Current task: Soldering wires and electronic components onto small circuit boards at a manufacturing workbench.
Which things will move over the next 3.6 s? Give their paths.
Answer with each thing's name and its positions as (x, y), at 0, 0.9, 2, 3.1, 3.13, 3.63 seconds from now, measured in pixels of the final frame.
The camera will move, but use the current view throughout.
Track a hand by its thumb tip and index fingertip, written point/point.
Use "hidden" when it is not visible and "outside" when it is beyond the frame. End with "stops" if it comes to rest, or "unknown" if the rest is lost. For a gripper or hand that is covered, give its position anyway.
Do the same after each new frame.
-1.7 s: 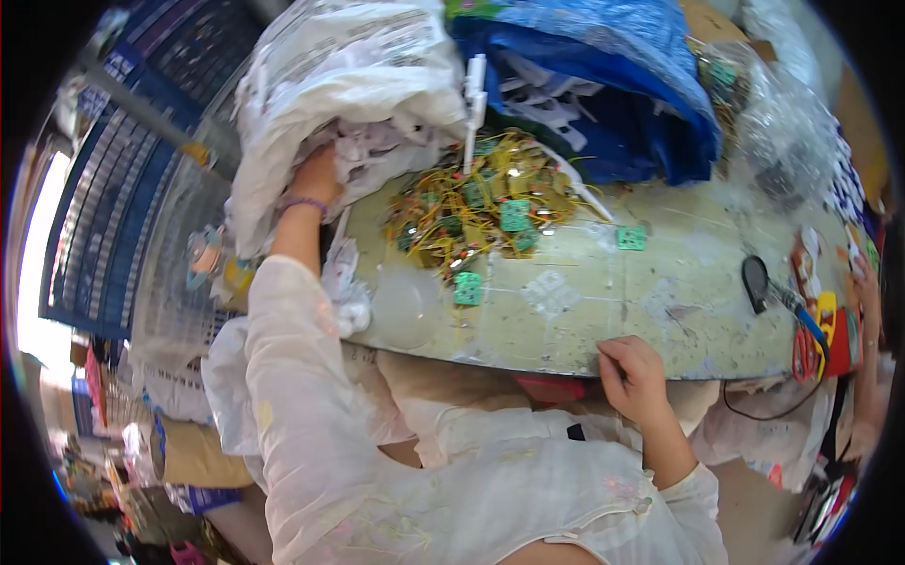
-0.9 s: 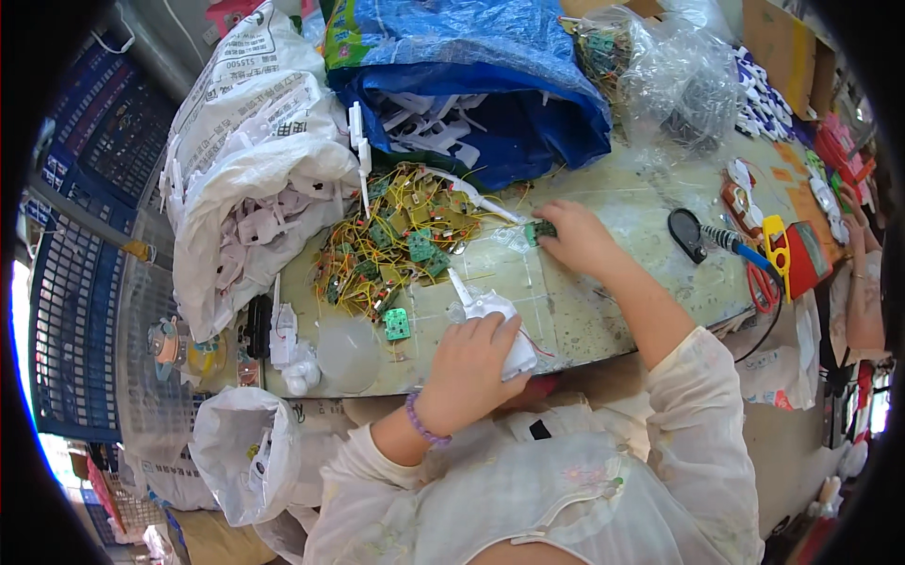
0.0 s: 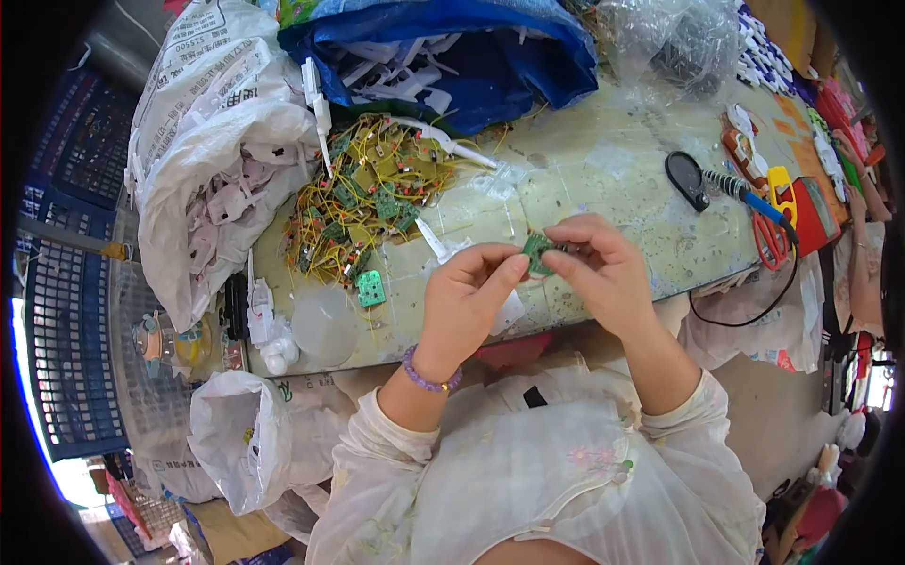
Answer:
blue and black soldering iron: (749, 198) (749, 198) (749, 198) (636, 347) (631, 345) (626, 342)
left hand: (517, 263)/(520, 253) (534, 284)/(532, 276) (523, 277)/(522, 273) stops
right hand: (552, 264)/(551, 230) (564, 280)/(563, 264) (577, 258)/(586, 233) (646, 383)/(648, 362) (644, 383)/(646, 362) (628, 373)/(630, 354)

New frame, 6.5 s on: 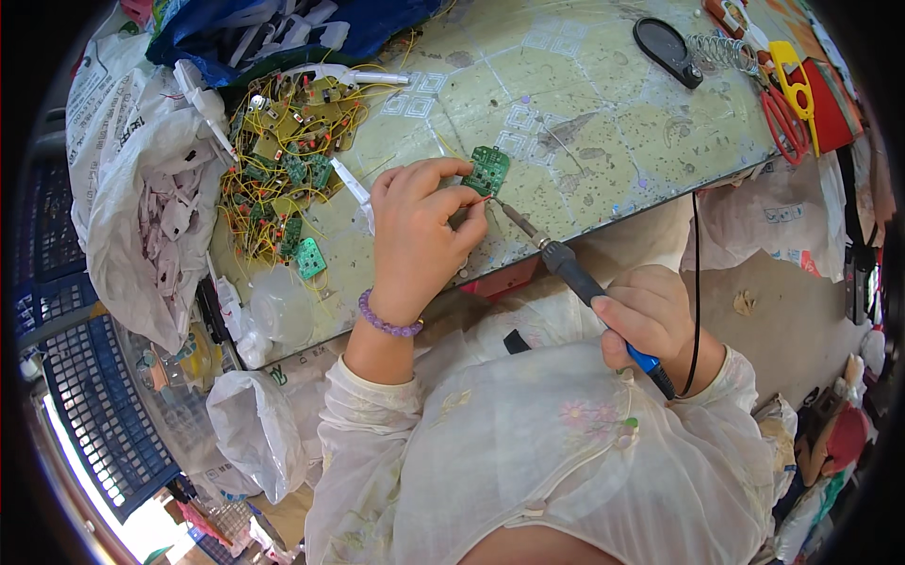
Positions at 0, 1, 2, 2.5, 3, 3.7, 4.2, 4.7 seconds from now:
small green circuit board: (486, 171) (487, 171) (488, 169) (489, 168) (487, 172) (489, 171) (509, 163) (393, 227)
blue and black soldering iron: (585, 287) (620, 271) (599, 265) (592, 263) (604, 265) (814, 122) (759, 72) (759, 60)
left hand: (470, 207)/(469, 202) (471, 207)/(472, 196) (474, 202)/(475, 195) (476, 202)/(476, 194) (476, 202)/(475, 196) (483, 203)/(478, 188) (503, 184)/(490, 150) (409, 246)/(373, 201)
right hand: (603, 320)/(601, 301) (627, 306)/(631, 280) (610, 308)/(611, 284) (608, 305)/(606, 284) (624, 313)/(625, 287) (843, 132)/(825, 126) (738, 80)/(761, 77) (345, 35)/(330, 33)

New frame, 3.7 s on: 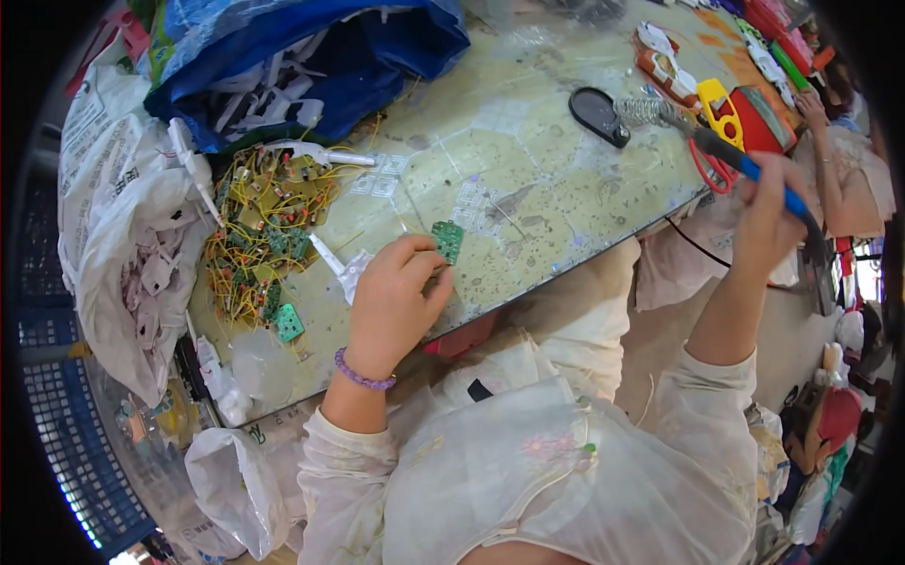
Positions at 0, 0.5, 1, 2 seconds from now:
small green circuit board: (447, 240) (464, 232) (367, 292) (371, 299)
blue and black soldering iron: (733, 155) (683, 121) (675, 117) (675, 117)
white plastic guitar-shaped shell with speaker: hidden hidden (301, 105) (449, 228)
left hand: (443, 269)/(438, 256) (459, 251)/(447, 222) (381, 309)/(350, 269) (389, 317)/(328, 258)
right hand: (764, 155)/(748, 154) (666, 131)/(689, 122) (323, 110)/(309, 106) (490, 239)/(502, 178)

